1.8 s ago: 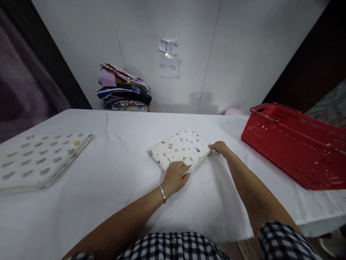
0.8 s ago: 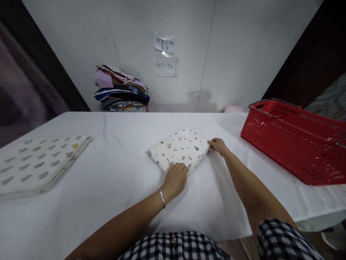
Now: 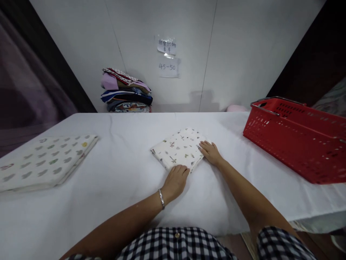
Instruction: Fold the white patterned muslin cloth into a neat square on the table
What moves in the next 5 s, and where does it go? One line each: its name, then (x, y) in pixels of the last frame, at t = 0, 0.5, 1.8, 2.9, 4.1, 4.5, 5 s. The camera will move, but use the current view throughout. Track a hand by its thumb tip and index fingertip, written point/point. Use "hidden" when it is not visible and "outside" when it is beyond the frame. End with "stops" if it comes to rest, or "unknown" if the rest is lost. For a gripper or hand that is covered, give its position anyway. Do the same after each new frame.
white muslin cloth with small mixed prints: (181, 149) (181, 151) (174, 153) stops
left hand: (184, 177)/(190, 173) (181, 181)/(187, 176) (150, 160)/(158, 158) (168, 181)/(167, 183) (165, 184)/(167, 185) (169, 183)/(167, 184) (171, 186)/(168, 188)
right hand: (201, 150)/(198, 145) (200, 149)/(199, 144) (198, 159)/(196, 159) (193, 167)/(187, 166) (195, 166)/(189, 162) (199, 162)/(193, 159) (198, 162)/(195, 159)

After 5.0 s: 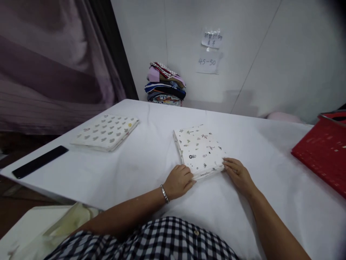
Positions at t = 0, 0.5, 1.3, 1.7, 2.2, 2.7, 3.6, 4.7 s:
left hand: (195, 181)/(191, 181) (183, 167)/(182, 171) (185, 171)/(184, 176) (186, 173)/(185, 178) (188, 168)/(186, 176) (186, 155)/(185, 153) (180, 135)/(180, 131) (191, 155)/(193, 153)
right hand: (227, 167)/(223, 162) (209, 174)/(205, 169) (191, 178)/(190, 177) (194, 175)/(190, 174) (190, 183)/(187, 177) (192, 181)/(187, 179) (193, 181)/(187, 179) (216, 166)/(213, 165)

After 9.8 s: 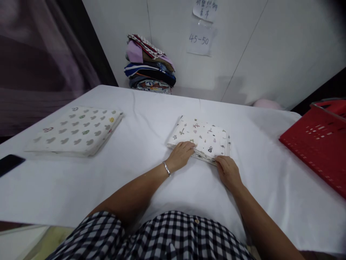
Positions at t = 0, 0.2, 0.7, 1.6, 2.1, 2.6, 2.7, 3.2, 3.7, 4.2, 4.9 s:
left hand: (190, 151)/(192, 154) (190, 152)/(192, 155) (189, 151)/(192, 153) (192, 152)/(193, 154) (193, 152)/(194, 154) (191, 153)/(192, 151) (188, 152)/(191, 149) (179, 150)/(190, 144) (176, 148)/(184, 145) (178, 150)/(184, 146) (179, 149)/(182, 147)

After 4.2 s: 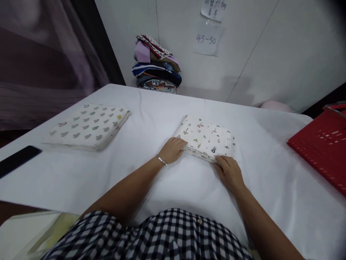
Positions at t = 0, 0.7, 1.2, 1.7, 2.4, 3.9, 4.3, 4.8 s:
white muslin cloth with small mixed prints: (205, 139) (206, 139) (206, 138) (207, 138) (210, 140) (199, 143) (192, 139) (194, 138)
left hand: (181, 149)/(187, 145) (182, 148)/(185, 146) (177, 148)/(184, 146) (181, 151)/(187, 147) (183, 158)/(187, 153) (174, 132)/(174, 127) (176, 119)/(176, 114) (191, 160)/(190, 157)
right hand: (217, 165)/(215, 157) (219, 164)/(216, 158) (221, 165)/(215, 157) (226, 163)/(219, 155) (213, 162)/(206, 154) (234, 146)/(234, 141) (221, 153)/(218, 150) (223, 162)/(219, 158)

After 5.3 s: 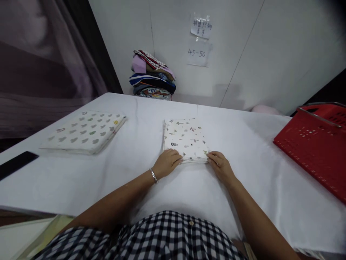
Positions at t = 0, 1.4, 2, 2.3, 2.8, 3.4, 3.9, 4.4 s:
left hand: (182, 160)/(182, 160) (182, 164)/(181, 162) (175, 165)/(177, 163) (168, 166)/(168, 165) (166, 157)/(162, 160) (168, 159)/(163, 163) (163, 160)/(159, 162) (178, 167)/(175, 169)
right hand: (210, 160)/(205, 155) (208, 162)/(204, 156) (209, 163)/(205, 157) (210, 164)/(204, 159) (200, 168)/(194, 159) (200, 169)/(195, 160) (202, 166)/(199, 156) (215, 160)/(209, 152)

